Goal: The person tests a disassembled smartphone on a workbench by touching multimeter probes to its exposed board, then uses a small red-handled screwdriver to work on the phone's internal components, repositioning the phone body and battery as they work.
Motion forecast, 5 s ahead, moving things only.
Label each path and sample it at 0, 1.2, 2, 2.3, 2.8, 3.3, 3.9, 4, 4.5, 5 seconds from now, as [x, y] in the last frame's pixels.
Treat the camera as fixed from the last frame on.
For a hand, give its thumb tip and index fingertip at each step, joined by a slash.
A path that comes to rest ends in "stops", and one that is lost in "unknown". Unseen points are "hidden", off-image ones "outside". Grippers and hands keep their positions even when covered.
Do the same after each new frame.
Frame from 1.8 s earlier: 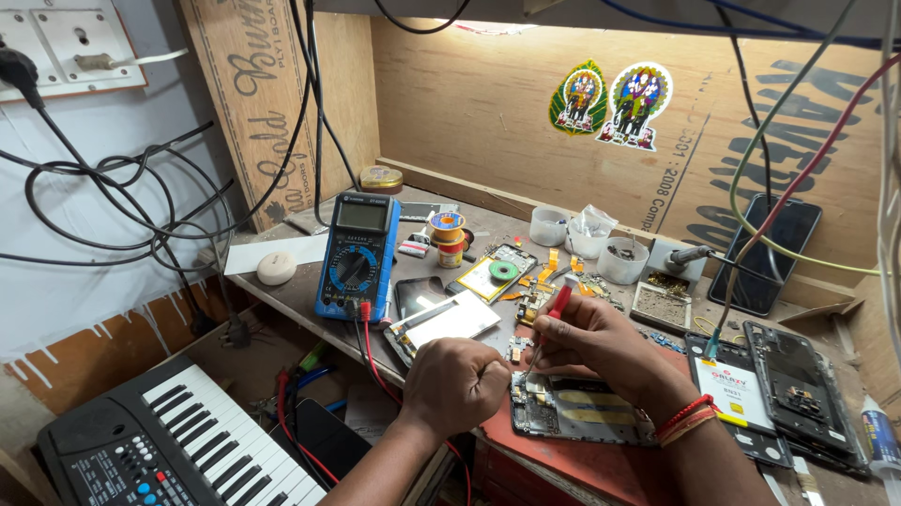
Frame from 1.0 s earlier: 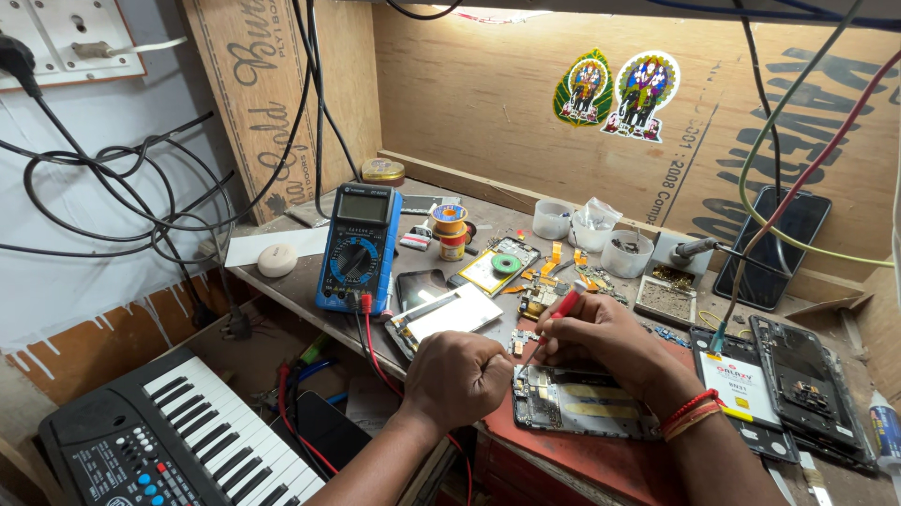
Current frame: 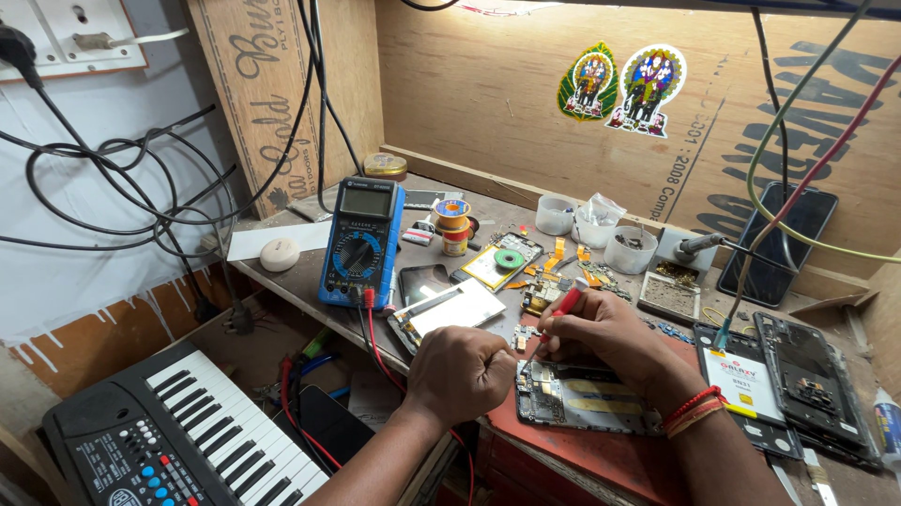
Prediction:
red-handled screwdriver: [559, 316] [556, 315] [556, 315] [607, 272] [638, 269] [628, 272] [623, 272] [621, 273] [574, 307] [573, 310]
left hand: [504, 350]/[499, 369] [506, 350]/[490, 372] [504, 348]/[495, 367] [506, 349]/[495, 366] [503, 337]/[499, 354] [516, 343]/[521, 329] [516, 347]/[513, 340] stops
right hand: [547, 321]/[543, 327] [545, 319]/[538, 323] [545, 319]/[541, 324] [599, 267]/[592, 271] [614, 262]/[619, 264] [606, 265]/[608, 268] [603, 260]/[598, 263] [602, 264]/[582, 255] [533, 334]/[530, 306] [533, 345]/[531, 315]

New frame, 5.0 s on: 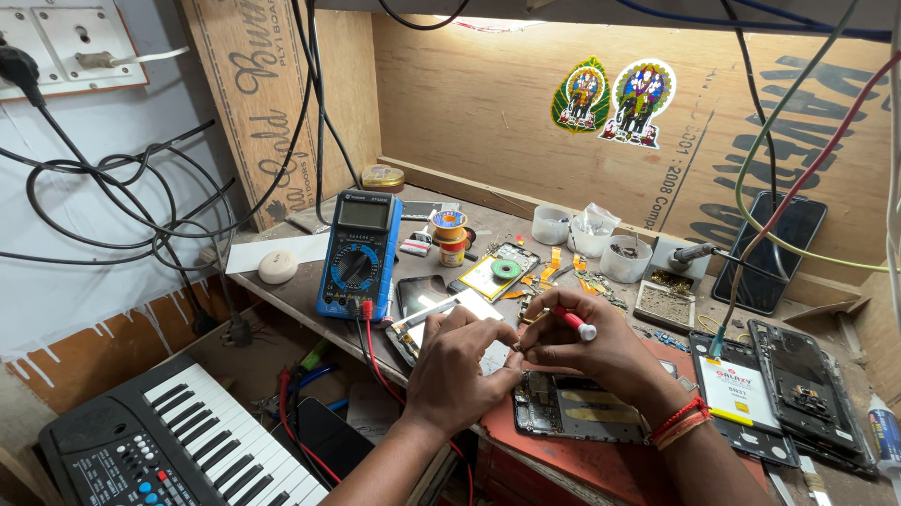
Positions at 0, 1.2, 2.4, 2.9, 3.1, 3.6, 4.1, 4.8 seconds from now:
red-handled screwdriver: [570, 319] [575, 310] [582, 313] [569, 346] [564, 353] [561, 353] [569, 350] [573, 334]
small metal camera bracket: [517, 347] [522, 340] [537, 345] [539, 400] [535, 407] [531, 408] stops
left hand: [518, 361]/[512, 346] [517, 352]/[504, 318] [525, 370]/[508, 324] [489, 352]/[506, 330] [493, 352]/[508, 331] [495, 354]/[510, 332] stops
right hand: [531, 354]/[529, 324] [533, 335]/[540, 306] [552, 335]/[556, 320] [544, 394]/[559, 366] [539, 401]/[556, 371] [535, 401]/[551, 369] [538, 401]/[557, 366] [531, 359]/[564, 354]

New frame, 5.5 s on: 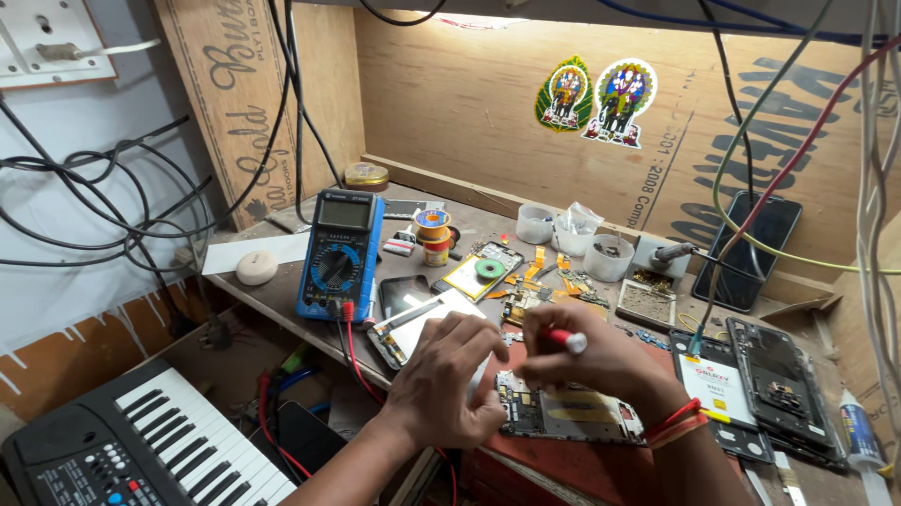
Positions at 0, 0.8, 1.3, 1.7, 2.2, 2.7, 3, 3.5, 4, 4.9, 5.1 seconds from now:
red-handled screwdriver: [559, 337] [539, 348] [531, 350] [525, 352] [531, 351] [533, 351] [533, 355] [536, 355] [528, 360] [601, 288] [599, 289]
left hand: [484, 398]/[496, 358] [492, 403]/[500, 336] [495, 399]/[496, 344] [479, 376]/[479, 346] [479, 373]/[478, 347] [478, 373]/[479, 349] [480, 374]/[481, 351] [483, 373]/[484, 351] [482, 373]/[481, 352] [497, 429]/[514, 350] [494, 426]/[513, 348]
right hand: [517, 372]/[537, 357] [511, 397]/[528, 364] [512, 402]/[520, 366] [515, 403]/[521, 367] [513, 398]/[525, 365] [514, 406]/[526, 367] [519, 410]/[521, 370] [522, 411]/[530, 370] [517, 407]/[525, 370] [554, 287]/[584, 291] [553, 285]/[581, 289]

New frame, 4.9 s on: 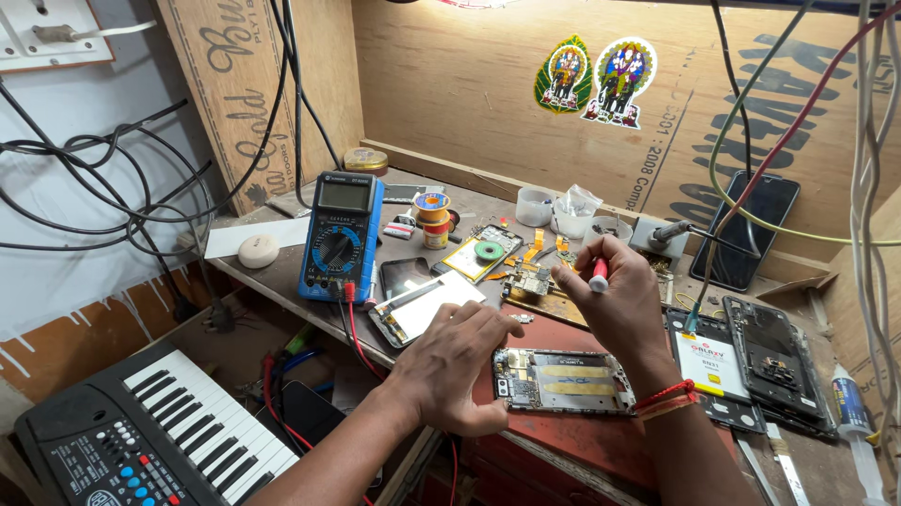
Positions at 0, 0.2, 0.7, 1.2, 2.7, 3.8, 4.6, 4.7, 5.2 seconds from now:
red-handled screwdriver: [600, 270] [598, 270] [631, 249] [624, 245] [789, 473] [764, 450] [800, 426] [816, 432] [783, 449]
left hand: [497, 406]/[514, 330] [494, 404]/[513, 329] [492, 404]/[493, 360] [504, 403]/[495, 359] [521, 393]/[513, 344] [523, 387]/[516, 342] [521, 385]/[520, 335] stops
right hand: [553, 269]/[583, 272] [552, 267]/[579, 271] [603, 235]/[612, 228] [600, 230]/[579, 248] [753, 474]/[737, 442] [722, 452]/[746, 431] [743, 403]/[782, 429] [764, 399]/[770, 425] [725, 447]/[742, 437]

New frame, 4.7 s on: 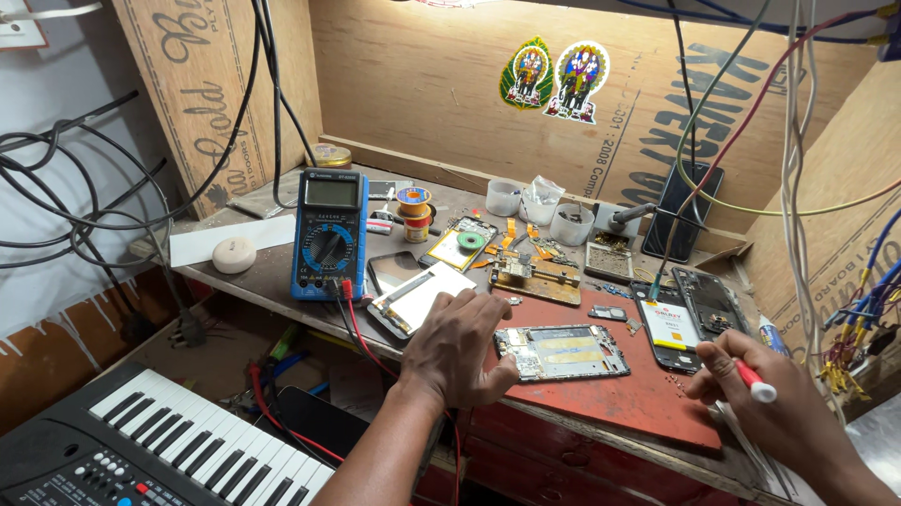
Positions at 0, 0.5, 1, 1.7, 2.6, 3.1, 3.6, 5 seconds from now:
red-handled screwdriver: [743, 371] [720, 388] [691, 392] [535, 324] [524, 317] [521, 315] [531, 313] [547, 327]
right hand: [704, 350]/[708, 371] [677, 394]/[688, 384] [681, 389]/[677, 380] [509, 327]/[521, 320] [502, 321]/[510, 303] [499, 322]/[507, 301] [506, 326]/[518, 310] [524, 335]/[533, 323]

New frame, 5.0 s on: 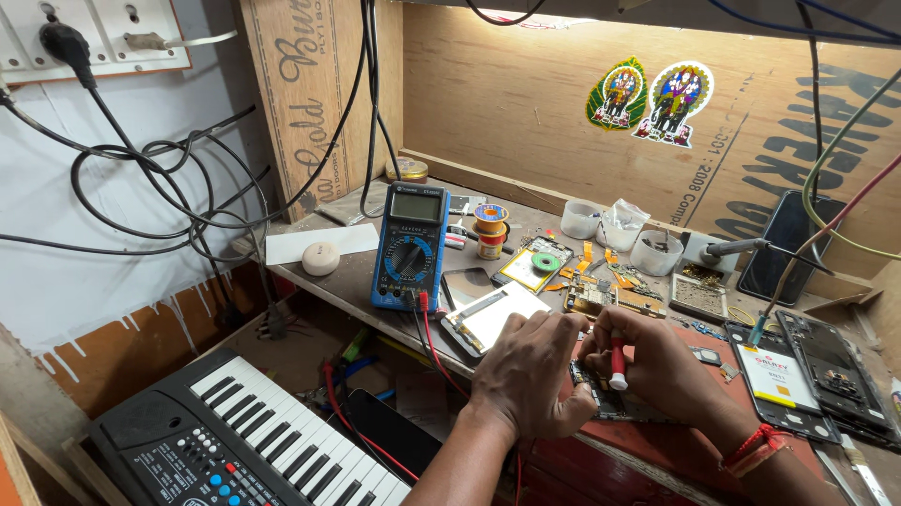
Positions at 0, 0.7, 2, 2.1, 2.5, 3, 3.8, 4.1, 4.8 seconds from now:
red-handled screwdriver: [618, 360] [599, 353] [614, 356] [610, 351] [613, 355] [601, 358] [598, 356] [578, 346] [613, 360]
right hand: [592, 365]/[603, 354] [577, 355]/[579, 335] [591, 360]/[600, 343] [589, 357]/[597, 339] [588, 359]/[597, 343] [589, 361]/[576, 331] [585, 361]/[585, 337] [578, 350]/[582, 334] [588, 363]/[602, 353]

